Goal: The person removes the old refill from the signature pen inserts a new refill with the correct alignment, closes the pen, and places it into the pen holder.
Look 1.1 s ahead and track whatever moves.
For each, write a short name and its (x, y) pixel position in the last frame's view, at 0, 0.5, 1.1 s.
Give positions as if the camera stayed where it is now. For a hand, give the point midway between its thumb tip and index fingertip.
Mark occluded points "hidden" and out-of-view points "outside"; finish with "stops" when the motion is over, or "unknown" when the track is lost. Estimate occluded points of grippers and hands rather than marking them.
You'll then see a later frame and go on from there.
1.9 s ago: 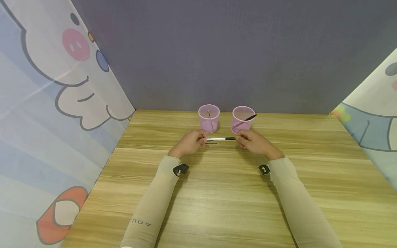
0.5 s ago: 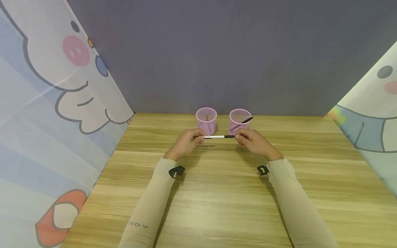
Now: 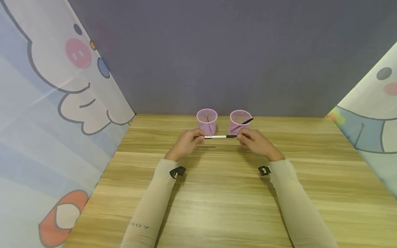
black and white pen: (223, 136) (224, 136) (243, 123)
right hand: (240, 140) (242, 138) (261, 127)

